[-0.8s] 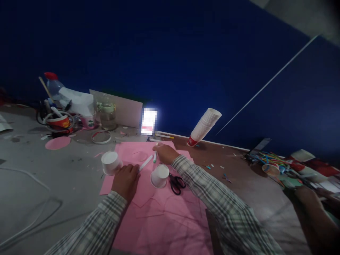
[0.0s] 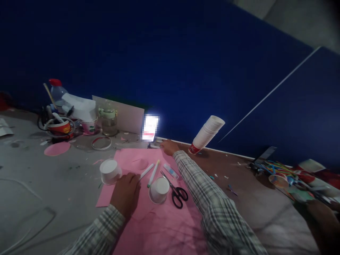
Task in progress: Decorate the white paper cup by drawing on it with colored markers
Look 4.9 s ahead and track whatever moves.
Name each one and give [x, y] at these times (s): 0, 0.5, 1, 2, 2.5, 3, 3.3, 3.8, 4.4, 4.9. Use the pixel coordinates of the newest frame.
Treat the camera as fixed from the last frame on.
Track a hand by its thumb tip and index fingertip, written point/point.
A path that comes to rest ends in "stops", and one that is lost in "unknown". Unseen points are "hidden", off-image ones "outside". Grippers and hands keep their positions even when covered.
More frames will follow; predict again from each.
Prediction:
white marker with blue end: [159, 144] [158, 138] [150, 208] [141, 190] [141, 184] [129, 175] [128, 182] [143, 188] [160, 209] [182, 180]
blue marker cap: hidden hidden hidden [151, 220] [144, 210] [141, 237] outside [173, 211] [176, 212] [178, 212]
left hand: [138, 180]/[141, 178] [139, 181]/[143, 177] [144, 200]/[152, 194] [145, 198]/[147, 203] [143, 193]/[145, 202] [130, 185]/[131, 191] [128, 184]/[133, 195] [142, 188]/[149, 197] [157, 214]/[162, 230] [157, 204]/[154, 177]
right hand: [159, 150]/[160, 145] [160, 140]/[160, 137] [152, 215]/[155, 224] [152, 206]/[142, 219] [145, 212]/[140, 229] unknown

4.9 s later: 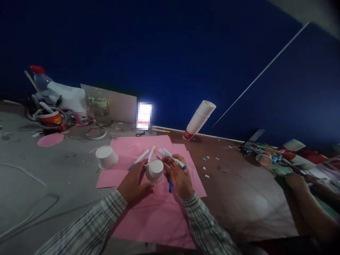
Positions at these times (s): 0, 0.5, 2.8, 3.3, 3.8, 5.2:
white marker with blue end: [174, 160] [174, 158] [169, 187] stops
white paper cup with green drawings: [155, 171] [149, 171] hidden [147, 174] stops
right hand: [176, 159]/[174, 157] [185, 155]/[177, 157] [158, 181]/[151, 184] [157, 180]/[152, 186] stops

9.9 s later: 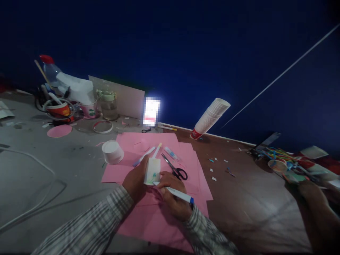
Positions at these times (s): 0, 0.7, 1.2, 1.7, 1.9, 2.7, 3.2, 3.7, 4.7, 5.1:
white marker with blue end: [175, 192] [175, 191] [175, 190] [174, 193] [172, 195] [171, 193] [170, 193] [170, 193] [171, 180] [171, 182]
left hand: [153, 173]/[155, 156] [153, 174]/[155, 156] [153, 174]/[155, 156] [151, 174]/[153, 156] [151, 173]/[153, 155] [153, 173]/[156, 155] [154, 172]/[157, 153] [154, 172]/[158, 152] [156, 177]/[146, 152] [160, 182]/[149, 153]
right hand: [163, 184]/[157, 192] [162, 185]/[157, 193] [163, 184]/[157, 192] [162, 190]/[153, 192] [161, 191]/[150, 193] [160, 186]/[153, 193] [159, 185]/[152, 193] [159, 186]/[152, 193] [163, 181]/[164, 166] [165, 177]/[164, 168]

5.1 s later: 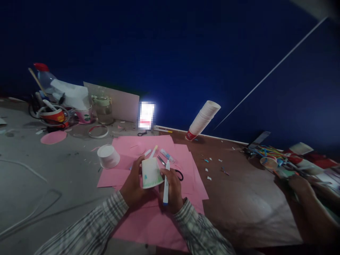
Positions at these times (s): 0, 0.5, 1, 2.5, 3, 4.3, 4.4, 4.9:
white marker with blue end: [167, 183] [165, 183] [181, 173] [178, 179] [178, 179] [178, 178] [178, 178] [178, 181]
left hand: [156, 184]/[145, 156] [157, 184]/[146, 158] [155, 182]/[147, 160] stops
right hand: [161, 178]/[159, 170] [161, 178]/[157, 170] [180, 170]/[171, 165] [169, 172]/[161, 178] [170, 171]/[162, 177] [172, 170]/[163, 177] [172, 170]/[163, 176] [171, 175]/[162, 182]

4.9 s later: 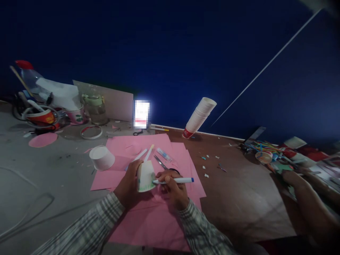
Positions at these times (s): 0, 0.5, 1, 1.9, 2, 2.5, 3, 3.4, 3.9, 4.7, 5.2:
white marker with blue end: [174, 181] [174, 181] [174, 181] [173, 180] [173, 180] [174, 179] [174, 179] [173, 180] [177, 178] [164, 181] [160, 186]
left hand: [153, 185]/[144, 161] [152, 183]/[143, 161] [151, 184]/[143, 162] [152, 184]/[143, 161] [152, 184]/[143, 161] [152, 185]/[142, 161] [151, 184]/[141, 161] [152, 185]/[141, 161] [151, 184]/[140, 161] [152, 189]/[137, 156] [153, 186]/[136, 155]
right hand: [167, 175]/[158, 182] [165, 175]/[157, 185] [165, 175]/[158, 185] [165, 173]/[157, 181] [164, 174]/[157, 183] [167, 172]/[159, 180] [166, 172]/[158, 180] [166, 172]/[158, 181] [171, 170]/[162, 171] [159, 178]/[154, 174] [156, 181]/[150, 175]

